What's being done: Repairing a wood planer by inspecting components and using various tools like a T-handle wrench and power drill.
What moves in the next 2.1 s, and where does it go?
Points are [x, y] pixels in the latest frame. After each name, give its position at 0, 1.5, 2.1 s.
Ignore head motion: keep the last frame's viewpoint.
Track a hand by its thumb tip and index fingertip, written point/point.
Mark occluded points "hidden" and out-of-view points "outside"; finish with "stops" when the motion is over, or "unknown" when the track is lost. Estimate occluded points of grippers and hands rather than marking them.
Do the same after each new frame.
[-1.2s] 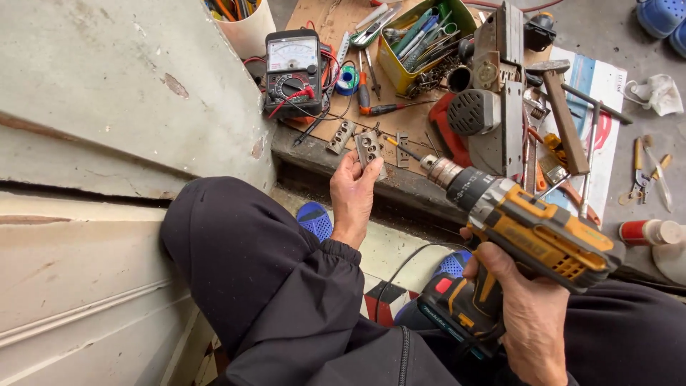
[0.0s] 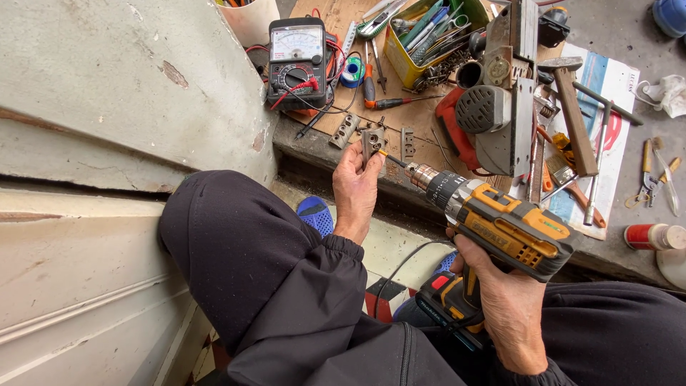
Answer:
yellow and black cordless drill: [495, 223] [481, 230] [492, 223]
metal planer blade clamp plate: [372, 145] [375, 156] [380, 159]
left hand: [380, 159]/[374, 143] [381, 167]/[377, 152] [387, 170]/[381, 158]
right hand: [462, 244]/[479, 220] [455, 259]/[462, 227] [460, 254]/[471, 222]

